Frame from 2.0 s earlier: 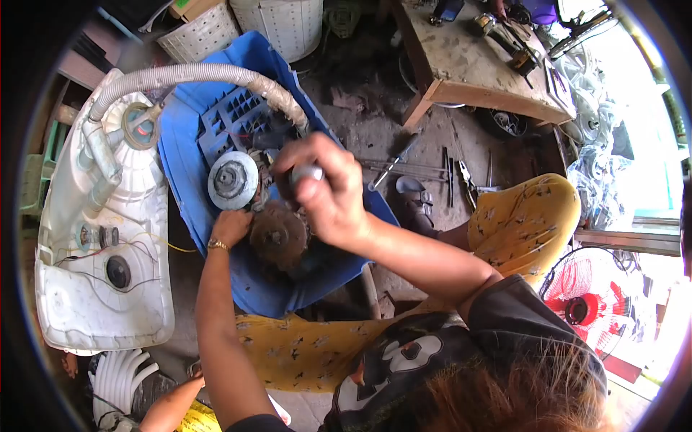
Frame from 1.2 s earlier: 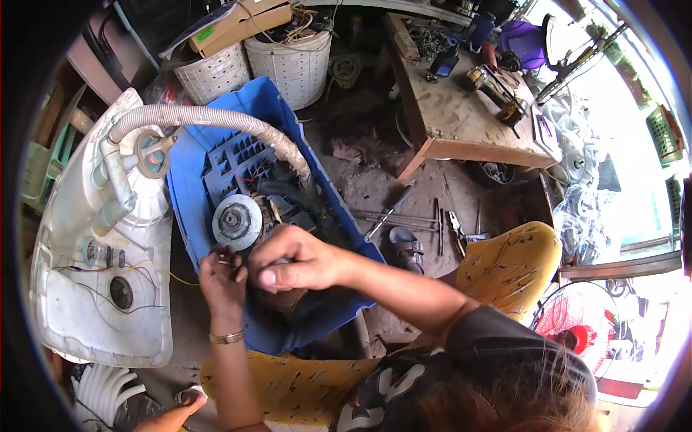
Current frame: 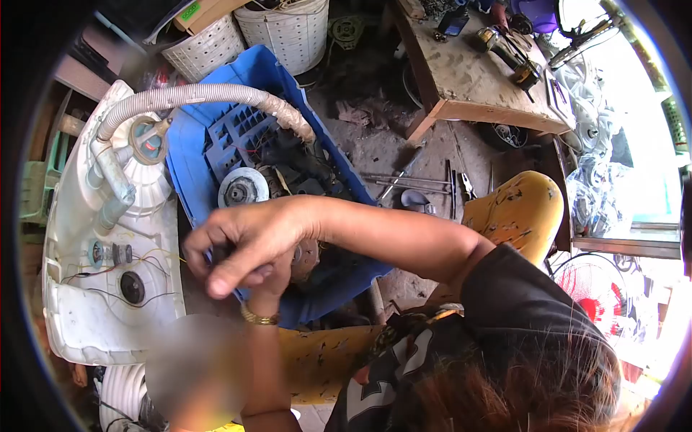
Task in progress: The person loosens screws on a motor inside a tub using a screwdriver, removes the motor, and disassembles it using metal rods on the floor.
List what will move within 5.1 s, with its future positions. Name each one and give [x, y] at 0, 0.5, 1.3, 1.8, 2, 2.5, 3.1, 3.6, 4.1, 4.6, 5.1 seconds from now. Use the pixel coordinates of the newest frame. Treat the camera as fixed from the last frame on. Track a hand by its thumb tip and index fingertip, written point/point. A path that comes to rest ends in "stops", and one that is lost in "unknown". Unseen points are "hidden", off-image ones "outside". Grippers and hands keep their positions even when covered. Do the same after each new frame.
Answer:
long blue-handled screwdriver: [229, 257] [272, 284] [289, 276] [278, 279] [277, 293] [289, 276] [302, 256] [298, 254] [300, 247] [262, 263] [270, 295]
left hand: [301, 244]/[288, 224] [309, 250]/[296, 229] [320, 240]/[310, 218] [324, 242]/[314, 219] [322, 245]/[313, 222] [317, 254]/[310, 232] [273, 220]/[280, 219] [275, 210]/[283, 207] [283, 211]/[282, 208] [317, 243]/[320, 220] [319, 248]/[316, 230]
right hand: [210, 305]/[216, 282] [266, 344]/[255, 303] [253, 309]/[266, 257] [261, 321]/[255, 269] [251, 324]/[271, 290] [257, 346]/[262, 298] [260, 349]/[259, 320] [279, 354]/[266, 323] [289, 355]/[275, 312] [267, 317]/[253, 279] [289, 338]/[264, 313]

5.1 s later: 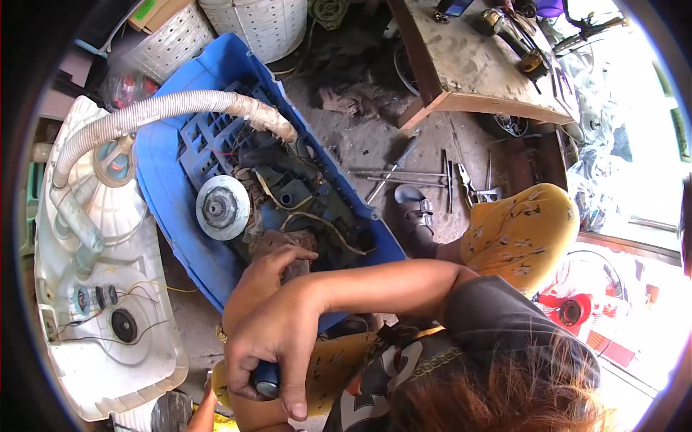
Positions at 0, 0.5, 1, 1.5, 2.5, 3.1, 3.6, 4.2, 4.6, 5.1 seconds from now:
long blue-handled screwdriver: [267, 373] [269, 304] [266, 290] [281, 315] [311, 398] [308, 411] [267, 410] [239, 361] [287, 304] [260, 266]
left hand: [310, 280]/[305, 258] [304, 275]/[310, 264] [298, 263]/[302, 255] [288, 255]/[286, 237] [296, 262]/[295, 245] [299, 271]/[300, 251] [299, 254]/[302, 239] [303, 301]/[297, 267] [287, 315]/[268, 289] [273, 272]/[258, 248]
right hand: [297, 420]/[265, 389] [267, 423]/[237, 396] [219, 387]/[212, 349] [294, 430]/[258, 401] [308, 424]/[297, 399] outside/[300, 411] outside/[265, 415] [255, 406]/[231, 366] [244, 425]/[225, 394] [256, 341]/[242, 299]

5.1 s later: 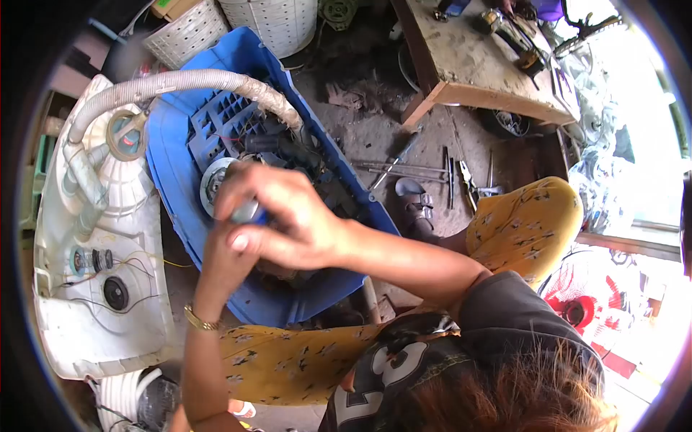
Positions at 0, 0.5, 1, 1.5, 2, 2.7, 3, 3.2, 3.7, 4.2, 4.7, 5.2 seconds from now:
long blue-handled screwdriver: [251, 214] [227, 238] [224, 230] [239, 235] [425, 223] [479, 208] [488, 161] [478, 86] [517, 95] [369, 125] [366, 119] [342, 111]
blue plastic tub: [265, 178] [265, 178] [265, 178] [265, 178] [265, 178] [276, 179] [287, 158] stops
left hand: [265, 232]/[254, 210] [251, 230]/[250, 218] [246, 224]/[245, 211] [279, 227]/[280, 211] [215, 280]/[206, 296] [243, 280]/[252, 278] [255, 275]/[260, 273] [202, 246]/[205, 242] [313, 97]/[324, 81] [313, 127]/[321, 118] [322, 143]/[331, 138] [333, 170]/[342, 165]
right hand: [230, 266]/[226, 225] [290, 286]/[265, 249] [276, 282]/[269, 240] [290, 296]/[285, 253] [386, 287]/[420, 227] [414, 217]/[421, 208] [424, 161]/[430, 150] [466, 97]/[470, 78] [660, 145]/[619, 130] [484, 153]/[453, 152] [486, 156]/[431, 148] [409, 173]/[376, 152]

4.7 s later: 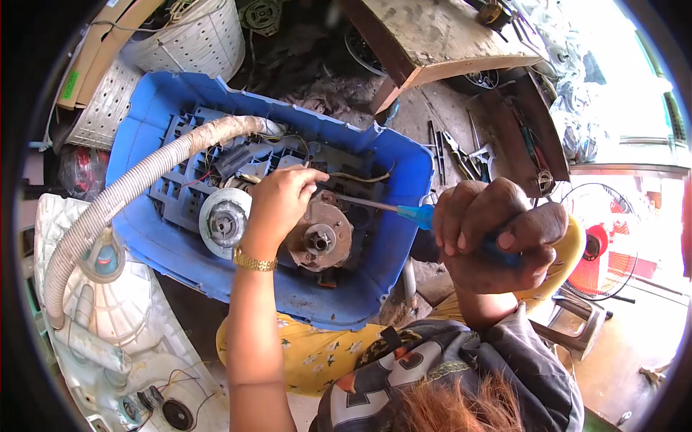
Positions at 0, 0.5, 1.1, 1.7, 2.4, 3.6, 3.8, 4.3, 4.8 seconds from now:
long blue-handled screwdriver: [411, 213] [385, 225] [403, 198] [403, 225] [387, 196] [375, 203] [362, 187] [371, 197] [359, 177]
left hand: [314, 186]/[322, 177] [335, 207]/[343, 198] [349, 210]/[352, 193] [350, 219]/[352, 209] [351, 204]/[344, 190] [329, 198]/[327, 192] [328, 199]/[329, 191] [328, 198]/[332, 193] [327, 199]/[333, 196]
right hand: [566, 270]/[500, 244] [507, 321]/[457, 284] [509, 262]/[424, 215] [510, 285]/[419, 276] [502, 196]/[363, 179] [469, 287]/[367, 156] [441, 291]/[349, 172] [483, 227]/[363, 186] [510, 150]/[376, 126]

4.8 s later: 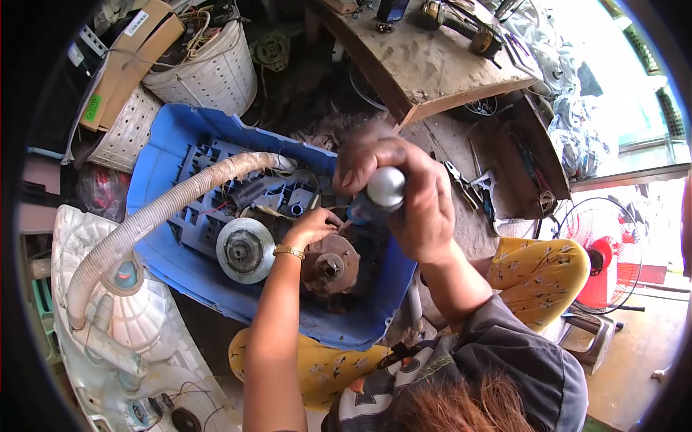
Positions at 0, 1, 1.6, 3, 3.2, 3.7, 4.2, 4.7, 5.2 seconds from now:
long blue-handled screwdriver: [359, 213] [462, 207] stops
rusty brown motor: [330, 264] [330, 264] [330, 264] [330, 264] [330, 264] [330, 264] [325, 269] [411, 217] [478, 156]
left hand: [336, 230]/[341, 227] [339, 232]/[337, 228] [352, 211]/[341, 216] [304, 182]/[303, 164] [292, 182]/[289, 170] [271, 181]/[273, 165] [267, 183]/[269, 173] [266, 184]/[266, 174] [285, 199]/[283, 187]
right hand: [446, 198]/[360, 182] [471, 137]/[474, 135] [456, 163]/[459, 156] [402, 20]/[392, 18] [384, 18]/[378, 18] [342, 266]/[322, 209] [334, 295]/[326, 260] [433, 238]/[437, 188] [477, 153]/[491, 138]

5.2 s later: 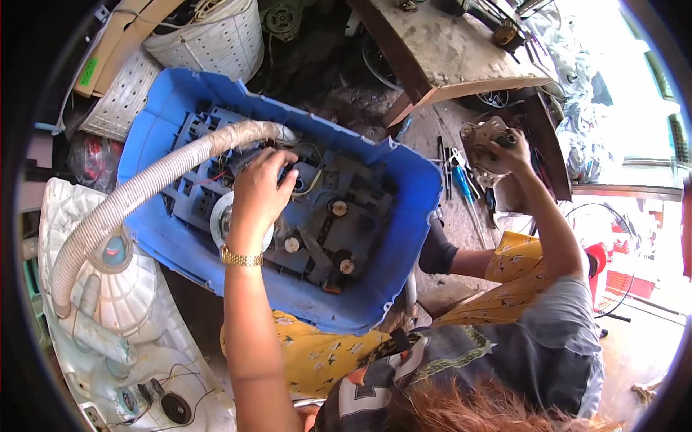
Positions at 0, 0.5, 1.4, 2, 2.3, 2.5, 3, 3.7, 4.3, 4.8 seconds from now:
rusty brown motor: [489, 147] [459, 130] stops
blue plastic tub: [281, 200] [281, 200] [277, 200] [246, 234] [230, 249] [229, 257] [216, 248] stops
left hand: [291, 172]/[290, 159] [281, 171]/[281, 159] [273, 315]/[275, 314] [219, 341]/[220, 341] [204, 355]/[197, 357] [233, 379]/[217, 375] [291, 398]/[289, 386] [394, 421]/[395, 405] [288, 399]/[268, 384] [322, 170]/[314, 163]
right hand: [489, 144]/[503, 130] [453, 123]/[474, 121] [413, 160]/[403, 183] [387, 248]/[382, 257] [346, 310]/[349, 318] [339, 316]/[339, 319] [456, 192]/[440, 176] [489, 147]/[479, 134] [442, 159]/[436, 155] [418, 168]/[411, 160]

